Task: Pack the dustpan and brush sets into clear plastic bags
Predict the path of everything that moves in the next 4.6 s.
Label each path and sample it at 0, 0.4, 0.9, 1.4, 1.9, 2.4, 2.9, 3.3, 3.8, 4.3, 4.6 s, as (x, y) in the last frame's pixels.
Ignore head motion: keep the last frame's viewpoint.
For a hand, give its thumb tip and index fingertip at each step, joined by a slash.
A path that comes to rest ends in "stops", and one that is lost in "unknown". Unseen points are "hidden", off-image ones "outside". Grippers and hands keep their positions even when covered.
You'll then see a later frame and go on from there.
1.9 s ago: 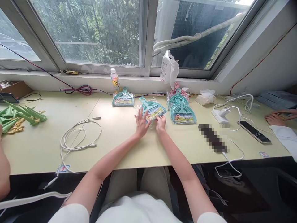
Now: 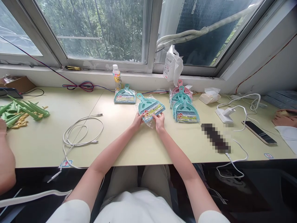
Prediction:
teal dustpan and brush set: (150, 108) (147, 108) (143, 112) (145, 113) (152, 109) (148, 110) (148, 112) (148, 108) (157, 100) (159, 96) (159, 98)
clear plastic bag: (150, 113) (148, 114) (143, 113) (145, 114) (152, 110) (148, 112) (148, 113) (148, 109) (157, 101) (159, 96) (160, 97)
left hand: (146, 114)/(145, 110) (142, 113)/(141, 109) (137, 113)/(139, 111) (140, 119)/(141, 116) (146, 119)/(141, 105) (139, 113)/(139, 112) (149, 121)/(153, 119) (148, 117)/(153, 115) (157, 108)/(161, 108) (157, 102)/(163, 98) (121, 95)/(116, 91)
right hand: (152, 114)/(158, 111) (153, 112)/(155, 113) (155, 114)/(155, 114) (156, 113)/(157, 110) (160, 113)/(161, 110) (157, 114)/(159, 111) (157, 116)/(158, 113) (158, 111)/(160, 107) (160, 111)/(159, 107) (162, 112)/(160, 104) (162, 113)/(161, 104)

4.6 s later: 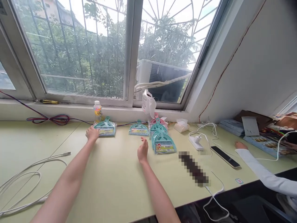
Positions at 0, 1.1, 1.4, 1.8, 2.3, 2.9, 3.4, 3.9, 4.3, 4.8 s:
teal dustpan: (105, 128) (121, 148) (129, 147) (125, 150) (124, 150) (119, 140) (126, 144) (131, 143) (123, 147) (123, 146)
small teal hand brush: (105, 127) (121, 147) (129, 146) (125, 149) (124, 150) (119, 141) (126, 144) (132, 143) (124, 148) (125, 150)
colorful paper label card: (106, 131) (119, 155) (128, 152) (124, 157) (122, 159) (122, 148) (130, 149) (135, 147) (130, 153) (140, 152)
clear plastic bag: (105, 129) (121, 149) (129, 148) (126, 152) (125, 153) (121, 142) (124, 146) (93, 134) stops
left hand: (100, 129)/(95, 125) (107, 154)/(105, 147) (105, 139)/(107, 141) (109, 144)/(108, 140) (119, 148)/(121, 146) (110, 142)/(115, 142) (110, 140)/(115, 141) (99, 140)/(105, 142) (115, 144)/(118, 146) (118, 144)/(118, 147)
right hand: (142, 147)/(140, 137) (131, 146)/(134, 141) (137, 143)/(140, 140) (132, 145)/(134, 141) (132, 146)/(135, 139) (128, 148)/(128, 147) (132, 146)/(135, 144) (138, 144)/(142, 142) (130, 148)/(132, 144) (128, 148)/(128, 141)

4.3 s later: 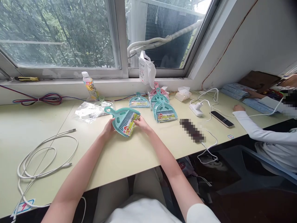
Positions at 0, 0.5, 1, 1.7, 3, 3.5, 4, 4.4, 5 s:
teal dustpan: (124, 120) (124, 118) (124, 117) (120, 128) (133, 134) (132, 133) (126, 122) (116, 118) (117, 119)
small teal hand brush: (126, 121) (127, 122) (133, 123) (138, 127) (134, 137) (133, 136) (128, 124) (118, 119) (119, 120)
colorful paper label card: (132, 125) (142, 122) (142, 122) (142, 122) (142, 122) (142, 122) (138, 121) (136, 121) (136, 125)
left hand: (116, 118)/(119, 119) (118, 117)/(119, 120) (115, 118)/(115, 114) (111, 121)/(111, 125) (119, 127)/(123, 122) (120, 127)/(123, 126) (125, 124)/(125, 119) (113, 119)/(113, 116) (114, 120)/(114, 117)
right hand: (131, 120)/(133, 117) (129, 120)/(128, 113) (132, 117)/(134, 117) (140, 120)/(142, 122) (126, 128)/(128, 128) (127, 129)/(127, 129) (141, 115)/(137, 114) (139, 124)/(137, 118) (137, 129)/(136, 124)

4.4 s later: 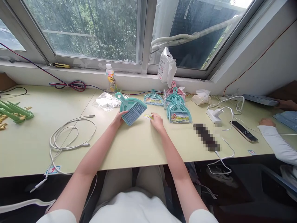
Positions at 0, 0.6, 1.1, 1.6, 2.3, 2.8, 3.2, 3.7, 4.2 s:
teal dustpan: (132, 110) (132, 111) (139, 112) stops
small teal hand brush: (133, 111) (134, 113) (141, 114) (142, 114) (141, 113) stops
left hand: (128, 111)/(129, 108) (130, 112)/(130, 109) (139, 115)/(135, 108) (140, 116)/(136, 110) (141, 116)/(138, 111) (142, 121)/(138, 111) (140, 118)/(136, 109) (137, 117)/(136, 109) (138, 114)/(137, 109)
right hand: (152, 120)/(150, 114) (149, 124)/(149, 119) (154, 112)/(153, 114) (157, 110)/(152, 110) (148, 113)/(151, 111) (149, 113)/(153, 110) (146, 114)/(148, 111) stops

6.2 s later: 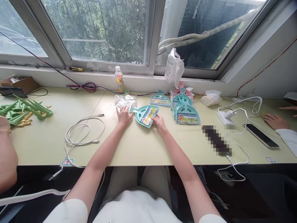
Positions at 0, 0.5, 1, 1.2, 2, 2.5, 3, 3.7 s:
teal dustpan: (146, 115) (147, 113) (148, 110) (149, 109) stops
small teal hand brush: (146, 115) (147, 113) (148, 109) (149, 108) stops
clear plastic bag: (124, 105) (126, 102) (137, 100) (145, 103) (149, 107) stops
left hand: (132, 113)/(132, 108) (132, 112)/(135, 109) (133, 106)/(128, 103) (141, 110)/(143, 110) (146, 114)/(151, 116) (151, 119)/(149, 113) (147, 117)/(134, 107) (143, 112)/(134, 107)

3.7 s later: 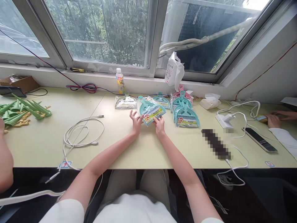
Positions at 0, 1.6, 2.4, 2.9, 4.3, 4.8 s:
teal dustpan: (151, 110) (143, 112) (147, 115) (149, 113) hidden (156, 101)
small teal hand brush: (151, 110) (143, 111) (148, 115) (149, 113) hidden (156, 100)
colorful paper label card: (154, 115) (144, 115) (147, 120) (148, 117) hidden (156, 104)
clear plastic bag: (150, 110) (143, 113) (147, 117) (148, 115) hidden (156, 102)
left hand: (143, 114)/(134, 109) (135, 116)/(137, 112) (142, 119)/(143, 118) (143, 118)/(138, 108) (124, 109)/(127, 110) (121, 109)/(121, 106)

